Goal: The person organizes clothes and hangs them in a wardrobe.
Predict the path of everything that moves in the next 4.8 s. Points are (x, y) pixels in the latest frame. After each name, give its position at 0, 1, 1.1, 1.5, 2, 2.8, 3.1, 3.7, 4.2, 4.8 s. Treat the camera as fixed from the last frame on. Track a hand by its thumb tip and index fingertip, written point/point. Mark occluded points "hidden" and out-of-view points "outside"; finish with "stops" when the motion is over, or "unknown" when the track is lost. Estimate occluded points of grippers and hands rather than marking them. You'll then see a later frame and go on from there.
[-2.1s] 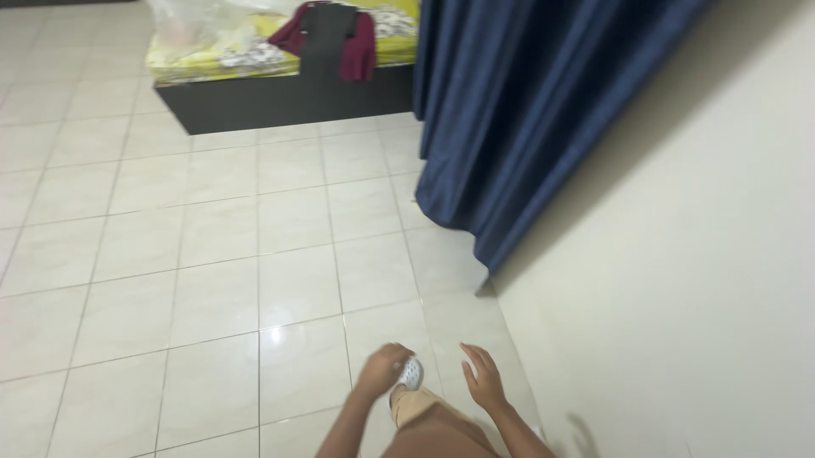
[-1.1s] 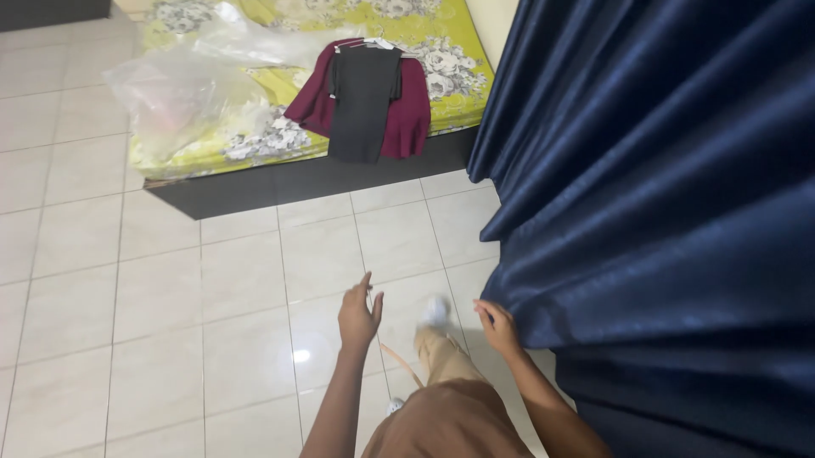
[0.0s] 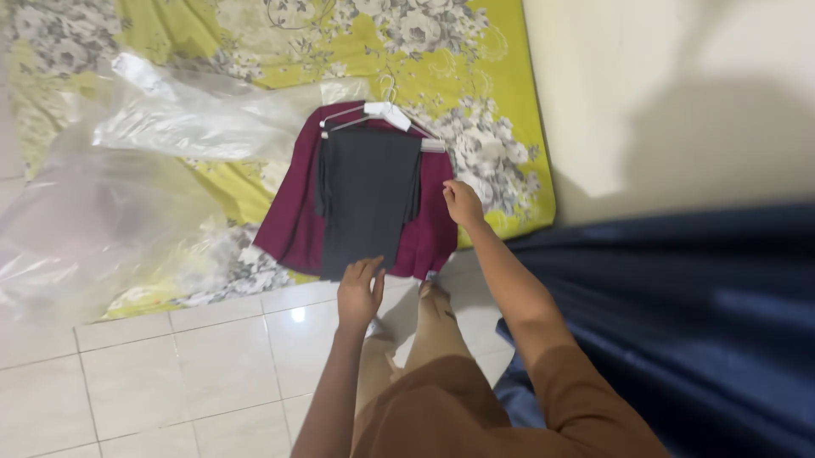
dark gray trousers on a white hanger: (367, 197) (365, 186) (365, 190) (365, 181) (312, 255) outside outside outside outside outside
left hand: (383, 271)/(381, 258) (403, 221)/(401, 207) (403, 228)/(402, 215) (392, 245)/(390, 233) (268, 349)/(233, 349) outside outside outside outside outside
right hand: (444, 188)/(445, 183) (435, 123)/(435, 128) (432, 132)/(431, 137) (401, 113)/(409, 119) (371, 250)/(380, 234) outside outside outside outside outside

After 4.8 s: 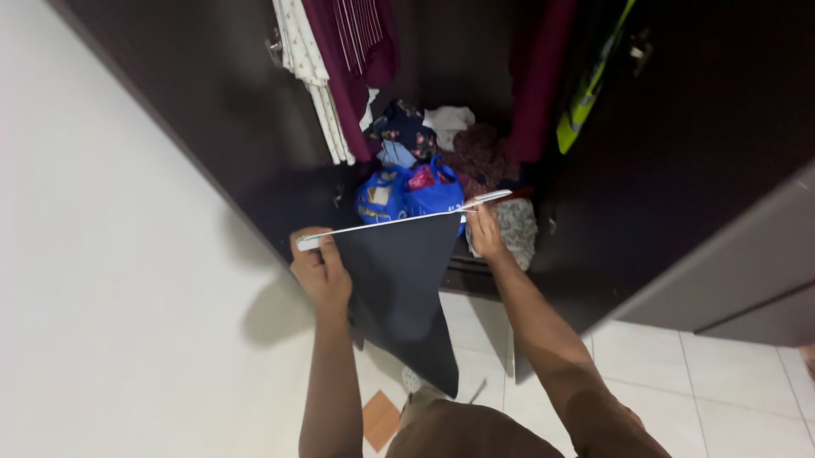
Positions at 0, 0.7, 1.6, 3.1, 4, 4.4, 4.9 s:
dark gray trousers on a white hanger: (397, 286) (383, 146) (369, 36) hidden hidden hidden hidden
left hand: (322, 234)/(325, 232) (364, 96)/(348, 73) outside (319, 319)/(310, 313) outside unknown
right hand: (472, 207)/(467, 208) (426, 90)/(422, 95) outside (324, 310)/(312, 309) outside unknown

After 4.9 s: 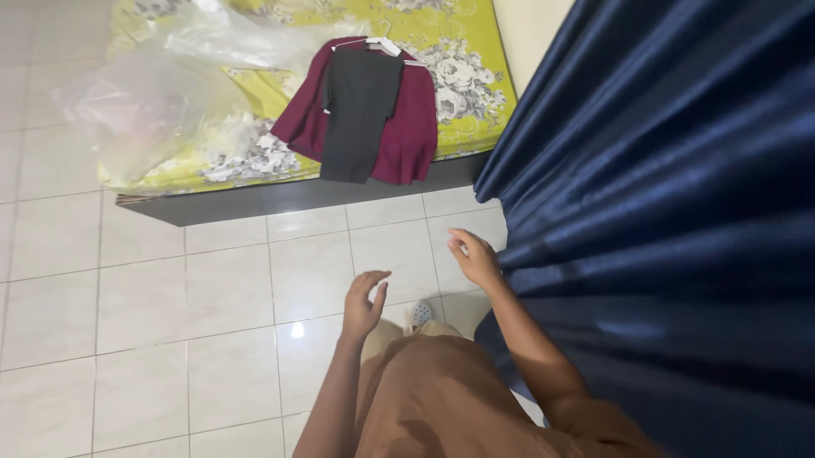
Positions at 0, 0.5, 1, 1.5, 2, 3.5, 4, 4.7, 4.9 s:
dark gray trousers on a white hanger: (359, 111) (359, 111) (359, 111) (359, 100) (341, 60) outside outside hidden hidden
left hand: (384, 284)/(387, 274) (356, 98)/(359, 92) (359, 53)/(360, 47) (372, 42)/(372, 36) (331, 34)/(323, 19) unknown
right hand: (450, 243)/(451, 230) (407, 94)/(409, 89) (417, 43)/(422, 38) (405, 29)/(406, 30) outside outside unknown

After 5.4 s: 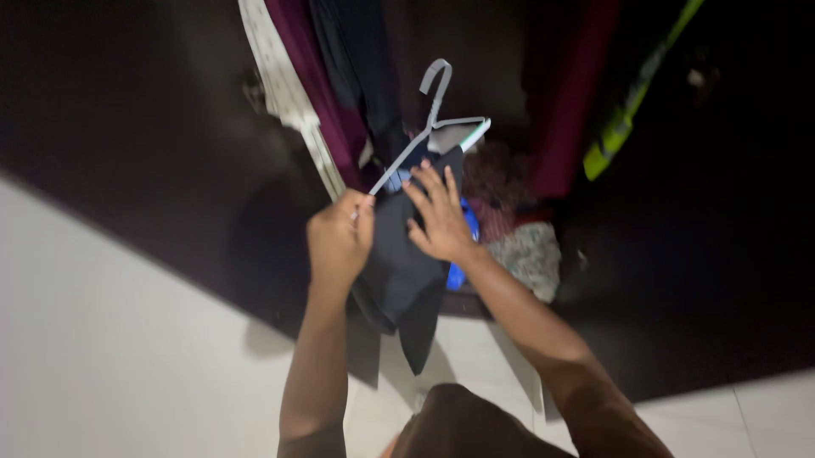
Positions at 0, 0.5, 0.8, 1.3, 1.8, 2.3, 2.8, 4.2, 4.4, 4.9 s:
dark gray trousers on a white hanger: (407, 254) (417, 147) (414, 115) (371, 88) (349, 48) (355, 58) (372, 8) hidden hidden hidden
left hand: (369, 196)/(367, 204) (370, 116)/(366, 120) (361, 89)/(358, 86) outside outside outside (357, 76)/(328, 58) outside outside outside
right hand: (409, 219)/(406, 179) (385, 116)/(398, 117) (380, 76)/(395, 78) (363, 12)/outside outside outside (354, 68)/(353, 25) outside outside outside

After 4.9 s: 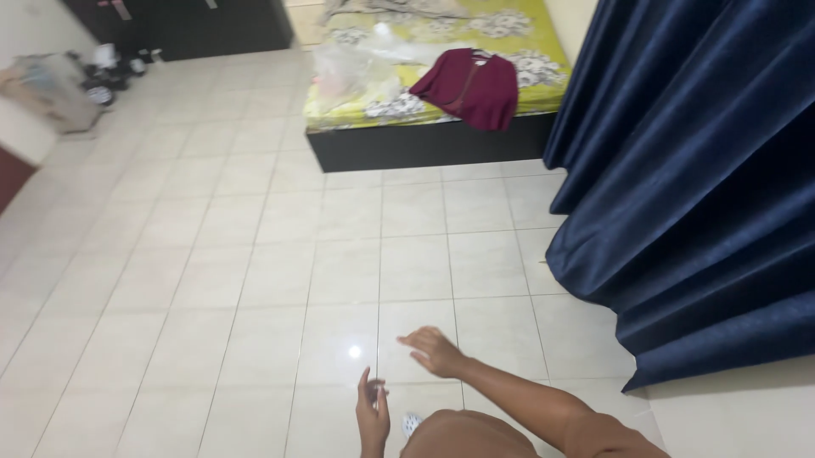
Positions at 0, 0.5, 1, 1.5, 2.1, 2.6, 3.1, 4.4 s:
maroon jacket on a white hanger: (469, 87) (469, 87) (469, 87) (469, 87) (469, 87) (462, 90) (465, 62) (430, 57)
left hand: (380, 389)/(366, 367) (359, 195)/(360, 179) (373, 103)/(378, 101) (409, 31)/(413, 31) (434, 47)/(436, 47) (442, 48)/(441, 50) (453, 34)/(454, 36) outside
right hand: (412, 355)/(398, 339) (428, 189)/(427, 176) (406, 79)/(403, 73) (445, 53)/(445, 54) (498, 51)/(499, 55) (495, 42)/(502, 42) (493, 7)/(495, 8) outside

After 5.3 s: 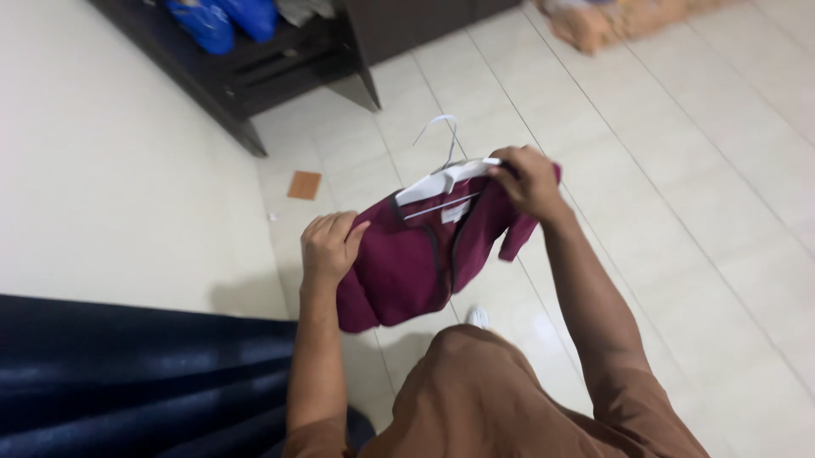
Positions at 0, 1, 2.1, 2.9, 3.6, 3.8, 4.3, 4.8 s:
maroon jacket on a white hanger: (427, 248) (280, 53) outside outside outside outside outside outside
left hand: (370, 220)/(356, 216) (223, 8)/(216, 16) outside outside outside outside outside outside
right hand: (489, 169)/(493, 159) (277, 22)/outside outside outside outside outside outside outside

